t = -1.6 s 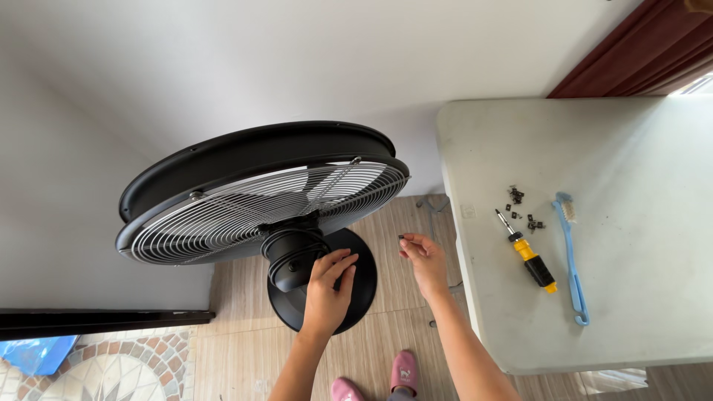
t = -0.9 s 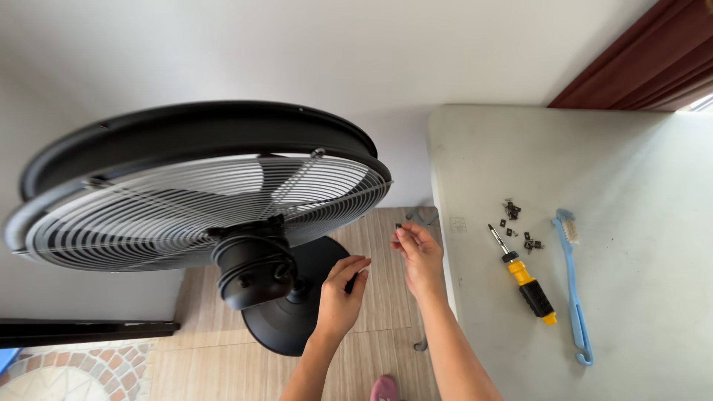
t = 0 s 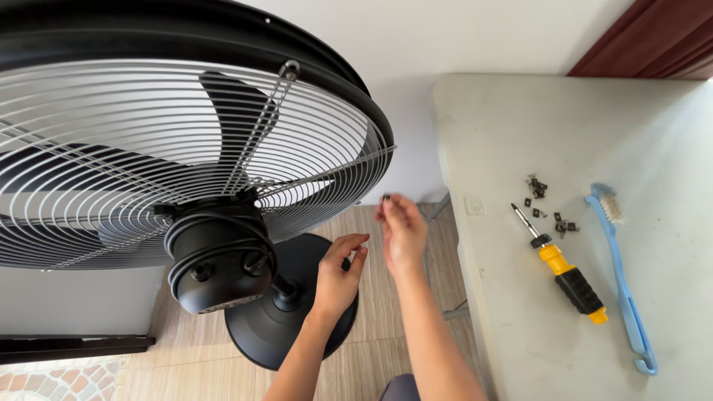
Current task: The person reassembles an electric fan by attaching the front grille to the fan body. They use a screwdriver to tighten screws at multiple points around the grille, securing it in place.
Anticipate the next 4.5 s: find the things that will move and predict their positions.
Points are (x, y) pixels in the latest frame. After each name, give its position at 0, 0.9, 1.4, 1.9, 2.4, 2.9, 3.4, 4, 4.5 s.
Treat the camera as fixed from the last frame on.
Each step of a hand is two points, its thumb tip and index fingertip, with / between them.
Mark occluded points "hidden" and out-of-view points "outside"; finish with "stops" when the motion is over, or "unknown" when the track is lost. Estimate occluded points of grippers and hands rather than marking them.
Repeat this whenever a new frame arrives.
small dark screw: (387, 197) (392, 180) (395, 169) hidden hidden hidden (396, 176) hidden hidden
left hand: (365, 251)/(367, 235) (386, 165)/(405, 127) (371, 157)/(375, 137) (378, 164)/(377, 147) (378, 162)/(377, 145) (372, 168)/(374, 151) (374, 169)/(373, 149) (373, 168)/(373, 152) (368, 173)/(375, 152)
right hand: (389, 205)/(389, 198) (397, 173)/(395, 165) (397, 175)/(397, 168) (396, 177)/(396, 169) (399, 174)/(400, 166) (391, 184)/(393, 175) (394, 181)/(394, 175) stops

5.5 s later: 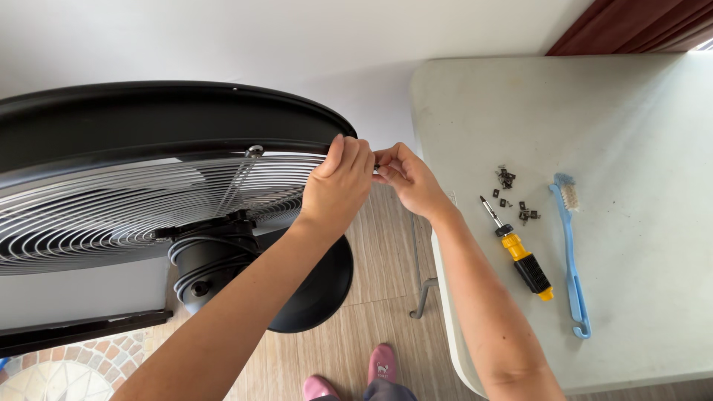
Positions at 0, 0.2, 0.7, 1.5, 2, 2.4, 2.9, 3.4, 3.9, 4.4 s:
left hand: (348, 169)/(350, 153) (351, 171)/(352, 156) (350, 173)/(350, 165) (361, 176)/(356, 166) (359, 176)/(353, 166) (353, 171)/(349, 168) (353, 171)/(351, 167) (353, 171)/(351, 166) (352, 170)/(350, 165) (352, 172)/(351, 159)

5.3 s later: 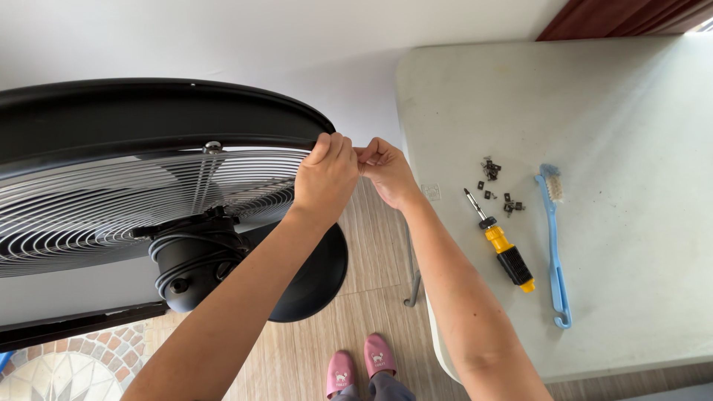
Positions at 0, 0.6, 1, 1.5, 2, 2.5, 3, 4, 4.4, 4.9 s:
yellow and black screwdriver: (499, 239) (498, 238) (493, 237) (414, 236) (387, 235) (385, 227) (382, 225) (375, 222) stops
left hand: (337, 168)/(338, 158) (327, 163)/(331, 146) (324, 162)/(328, 152) (320, 166)/(325, 155) (328, 171)/(330, 169) (328, 168)/(328, 166) (328, 168)/(326, 165) (323, 168)/(326, 158) (327, 165)/(343, 143) (327, 162)/(340, 147)
right hand: (351, 163)/(365, 161) (481, 234)/(493, 221) (484, 242)/(495, 230) (409, 269)/(408, 231) (395, 256)/(388, 223) (390, 246)/(383, 216) (388, 244)/(380, 214) (392, 226)/(380, 219) (366, 245)/(378, 225) (394, 228)/(379, 224)

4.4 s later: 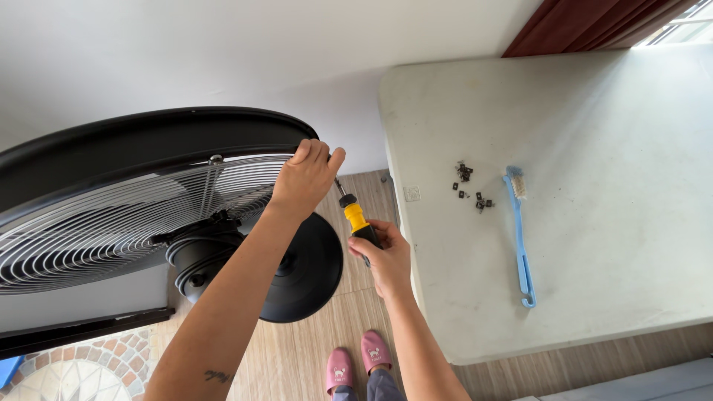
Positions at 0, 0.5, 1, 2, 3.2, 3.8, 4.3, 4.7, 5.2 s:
yellow and black screwdriver: (356, 217) (359, 217) (360, 212) (361, 211) (359, 219) (359, 220) (358, 222) (362, 217) (393, 232)
left hand: (317, 171)/(330, 152) (317, 169)/(328, 156) (309, 167)/(311, 151) (309, 165)/(307, 155) (316, 169)/(314, 160) (319, 168)/(317, 157) (321, 169)/(318, 161) (322, 166)/(321, 153) (339, 219)/(351, 198)
right hand: (352, 239)/(363, 223) (376, 225)/(364, 222) (356, 235)/(371, 223) (382, 213)/(366, 210) (376, 225)/(367, 216) (365, 230)/(360, 229) (375, 223)/(361, 219) (382, 219)/(360, 226) (412, 242)/(387, 238)

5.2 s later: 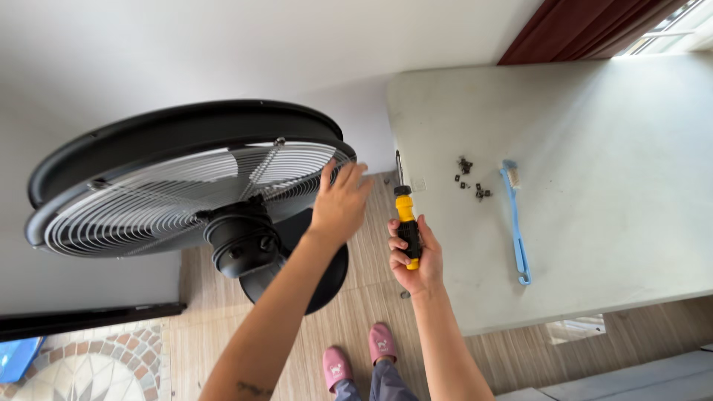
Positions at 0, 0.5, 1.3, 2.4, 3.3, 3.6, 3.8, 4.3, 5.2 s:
yellow and black screwdriver: (405, 209) (396, 222) (345, 217) (332, 211) (332, 212) (332, 212) (329, 212) (314, 220) (242, 253)
left hand: (358, 197)/(369, 178) (343, 235)/(349, 218) (261, 234)/(259, 214) (272, 160)/(285, 144) (273, 157)/(288, 143) (275, 156)/(290, 143) (277, 158)/(290, 142) (257, 174)/(262, 152) (128, 196)/(119, 187)
right hand: (423, 217)/(400, 215) (401, 247)/(399, 217) (335, 253)/(342, 218) (327, 240)/(330, 193) (325, 238)/(331, 193) (324, 238)/(333, 192) (333, 227)/(330, 196) (336, 229)/(318, 242) (242, 286)/(247, 237)

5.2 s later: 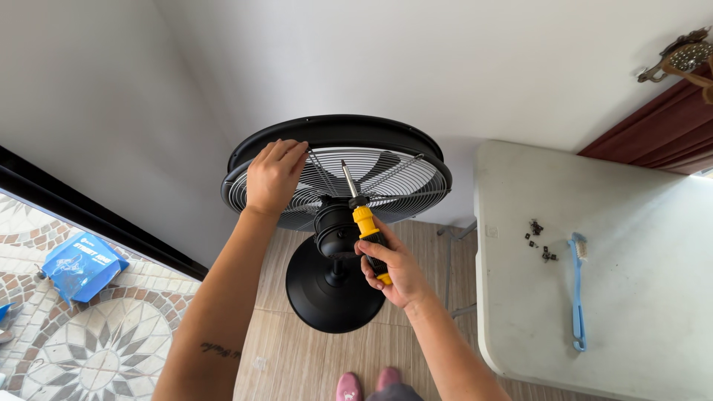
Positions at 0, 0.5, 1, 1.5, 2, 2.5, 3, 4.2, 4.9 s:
yellow and black screwdriver: (365, 222) (372, 215) (371, 220) (350, 217) (334, 212) (331, 216) (327, 220) (315, 222) (312, 226)
left hand: (305, 152)/(304, 144) (309, 156)/(309, 150) (300, 156)/(300, 141) (297, 157)/(295, 147) (299, 158)/(300, 147) (300, 159)/(303, 147) (300, 158)/(302, 149) (323, 170)/(306, 144) (316, 170)/(309, 149)
right hand: (364, 244)/(367, 212) (371, 235)/(369, 208) (373, 250)/(370, 213) (351, 242)/(351, 226) (325, 237)/(334, 218) (316, 240)/(331, 222) (310, 243)/(328, 223) (300, 242)/(322, 230) (328, 233)/(323, 210)

